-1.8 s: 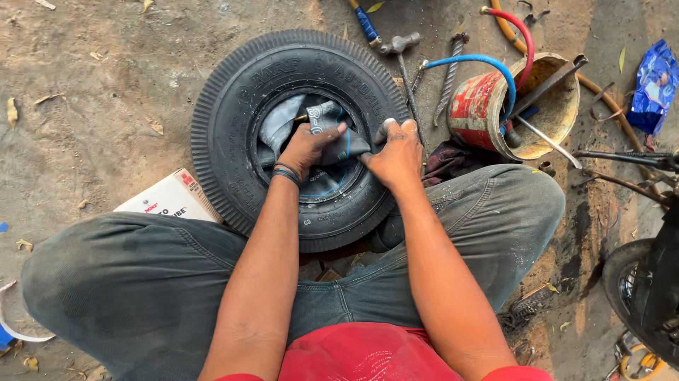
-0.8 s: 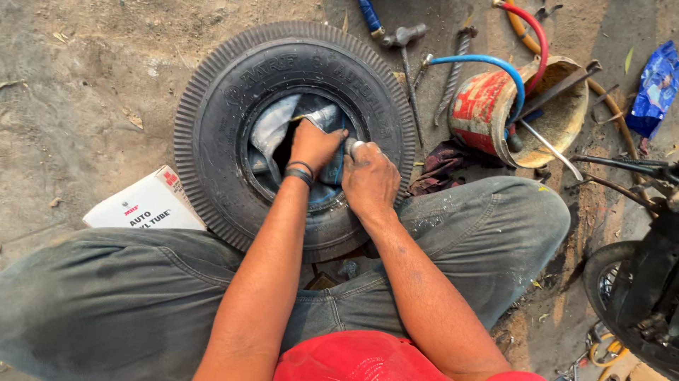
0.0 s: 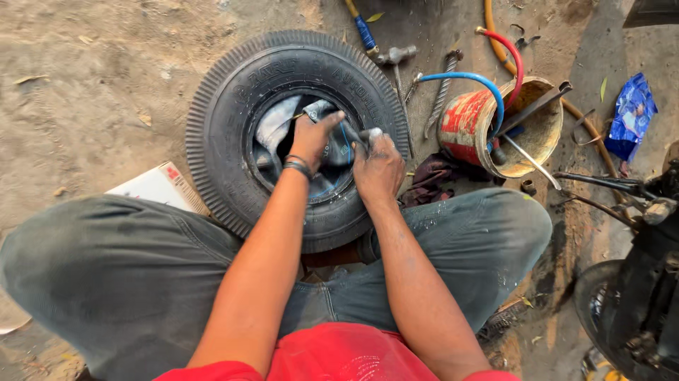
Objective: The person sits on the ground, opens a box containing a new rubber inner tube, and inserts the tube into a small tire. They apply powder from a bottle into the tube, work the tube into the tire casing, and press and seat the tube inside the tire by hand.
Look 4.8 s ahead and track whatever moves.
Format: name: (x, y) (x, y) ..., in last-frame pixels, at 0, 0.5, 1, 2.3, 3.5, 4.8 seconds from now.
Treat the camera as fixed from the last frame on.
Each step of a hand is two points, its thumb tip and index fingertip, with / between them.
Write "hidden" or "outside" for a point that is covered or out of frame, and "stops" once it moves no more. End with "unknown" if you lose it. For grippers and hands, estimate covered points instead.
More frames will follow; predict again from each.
left hand: (343, 115)/(335, 108) (336, 154)/(332, 136) (329, 186)/(321, 151) (330, 179)/(311, 160) (336, 159)/(328, 148) (350, 128)/(332, 123)
right hand: (355, 143)/(365, 137) (373, 134)/(379, 135) (383, 123)/(382, 127) (376, 125)/(378, 126) (356, 152)/(372, 137) (357, 142)/(367, 133)

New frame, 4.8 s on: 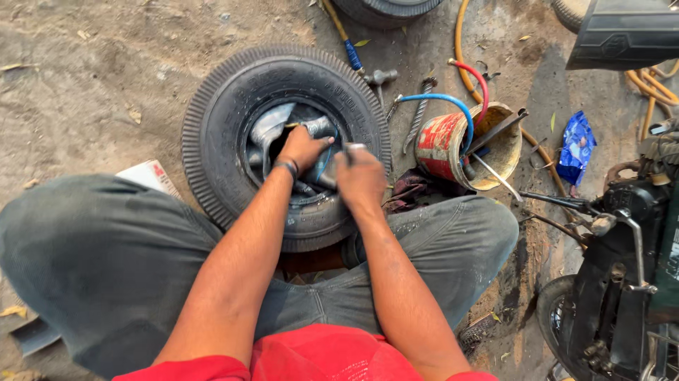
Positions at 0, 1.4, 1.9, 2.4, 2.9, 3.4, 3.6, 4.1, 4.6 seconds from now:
left hand: (335, 138)/(318, 134) (334, 150)/(318, 146) (331, 150)/(318, 148) (337, 122)/(324, 128) (335, 164)/(334, 154) (340, 160)/(321, 159) (346, 161)/(325, 155) (331, 136)/(328, 137) (330, 169)/(326, 155)
right hand: (342, 150)/(351, 143) (338, 151)/(363, 149) (339, 147)/(365, 146) (356, 133)/(367, 149) (377, 127)/(376, 144) (370, 131)/(375, 146) (371, 129)/(377, 145) (361, 134)/(369, 147) (362, 131)/(369, 144)

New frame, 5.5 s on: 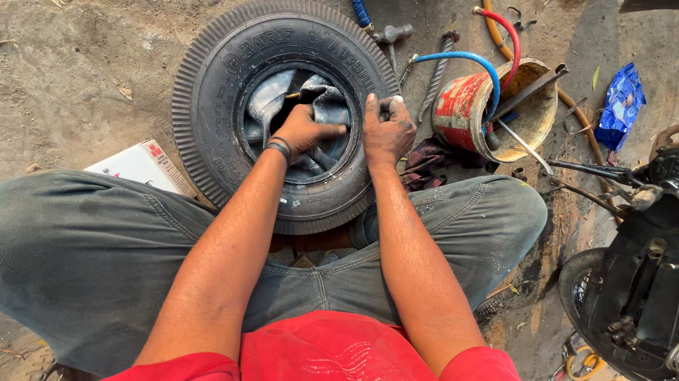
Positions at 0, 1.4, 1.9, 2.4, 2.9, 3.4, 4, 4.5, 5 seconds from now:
small black tire: (286, 116) (291, 118) (289, 118) (287, 116) (300, 128) (273, 127) (278, 116) stops
grey rubber inner tube: (303, 112) (298, 114) (296, 112) (297, 108) (307, 117) (279, 116) (288, 109) (279, 105) (275, 110)
left hand: (344, 130)/(339, 119) (350, 134)/(331, 139) (322, 168)/(315, 155) (312, 153)/(310, 149) (366, 151)/(355, 140) (313, 143)/(308, 145) (277, 140)/(276, 139) (287, 147)/(290, 148) (290, 156)/(295, 148)
right hand: (368, 96)/(377, 111) (360, 95)/(372, 115) (357, 95)/(369, 111) (408, 117)/(398, 145) (427, 91)/(425, 110) (379, 49)/(387, 67) (368, 266)/(367, 241) (395, 87)/(396, 93) (369, 97)/(387, 112)

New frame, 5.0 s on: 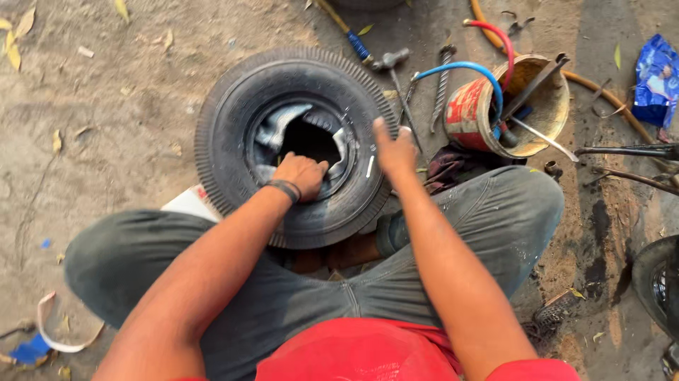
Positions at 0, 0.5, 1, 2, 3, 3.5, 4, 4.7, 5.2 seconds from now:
grey rubber inner tube: (297, 144) (300, 147) (308, 160) (297, 146) (287, 148) (290, 142) (286, 146) (283, 149) (288, 176)
yellow air hose with blue-taped nozzle: (353, 38) (353, 38) (344, 32) (246, 125) (346, 134) (346, 133) (345, 135) (343, 135) (353, 141)
left hand: (315, 182)/(319, 173) (324, 186)/(325, 184) (290, 164)/(292, 161) (307, 163)/(303, 162) (294, 184)/(294, 173) (295, 185)/(295, 175) (295, 185)/(296, 175) (293, 182)/(293, 173) (247, 135)/(241, 126)
right hand: (376, 118)/(397, 128) (364, 112)/(397, 95) (327, 58)/(339, 53) (305, 181)/(276, 164) (321, 175)/(312, 156) (319, 176)/(313, 161) (319, 176)/(313, 163) (318, 174)/(312, 160) (353, 187)/(327, 157)

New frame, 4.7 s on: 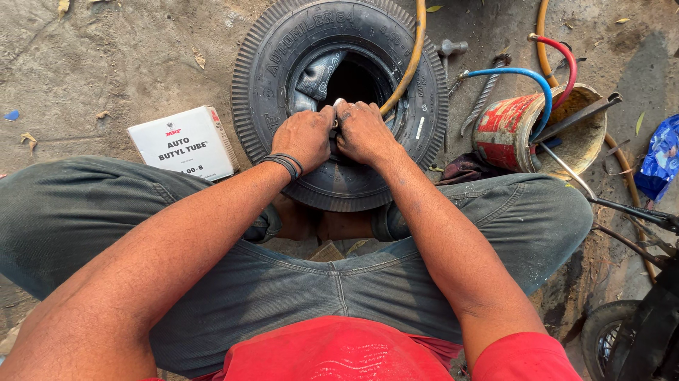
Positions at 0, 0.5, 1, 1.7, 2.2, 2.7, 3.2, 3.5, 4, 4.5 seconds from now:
small black tire: (339, 101) (343, 100) (344, 102) (341, 99) (342, 97) (339, 97) (324, 83) (322, 89) (325, 93) (325, 96)
grey rubber inner tube: (325, 93) (323, 121) (324, 113) (325, 124) (331, 103) stops
yellow air hose with blue-taped nozzle: (397, 95) (429, 91) stops
left hand: (319, 133)/(322, 124) (293, 64)/(289, 53) (290, 56)/(250, 30) (287, 63)/(245, 24) (290, 76)/(292, 37) (271, 195)/(319, 141) (269, 135)/(291, 130) (304, 184)/(308, 153) (308, 194)/(315, 163) (229, 59)/(187, 38)
right hand: (344, 135)/(342, 119) (388, 152)/(368, 115) (362, 59)/(330, 68) (322, 101)/(323, 120) (318, 195)/(330, 131) (340, 217)/(338, 149) (294, 204)/(310, 140) (324, 202)/(343, 139) (332, 170)/(354, 141) (279, 162)/(292, 136)

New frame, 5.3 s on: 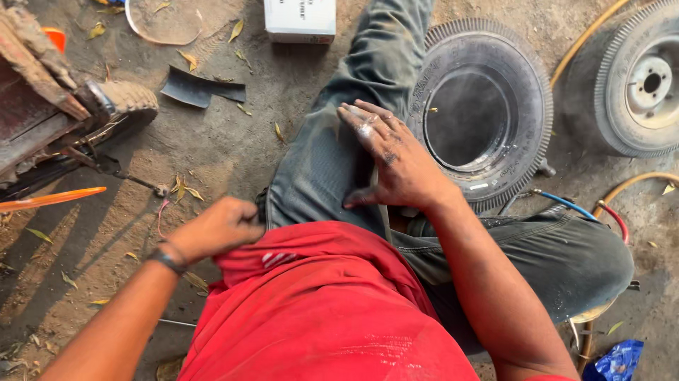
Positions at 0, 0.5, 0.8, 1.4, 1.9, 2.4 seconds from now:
dark grey smartphone: hidden hidden hidden (240, 229) (229, 227) (244, 203)
left hand: (259, 231)/(245, 229) (250, 214)/(251, 192) (250, 209)/(246, 187) (217, 232)/(226, 212) (218, 262)/(223, 203) (243, 238)/(246, 189)
right hand: (350, 208)/(343, 110) (324, 217)/(316, 166) (305, 211)/(308, 142) (333, 169)/(329, 124) (338, 172)/(332, 130) (340, 169)/(333, 130)

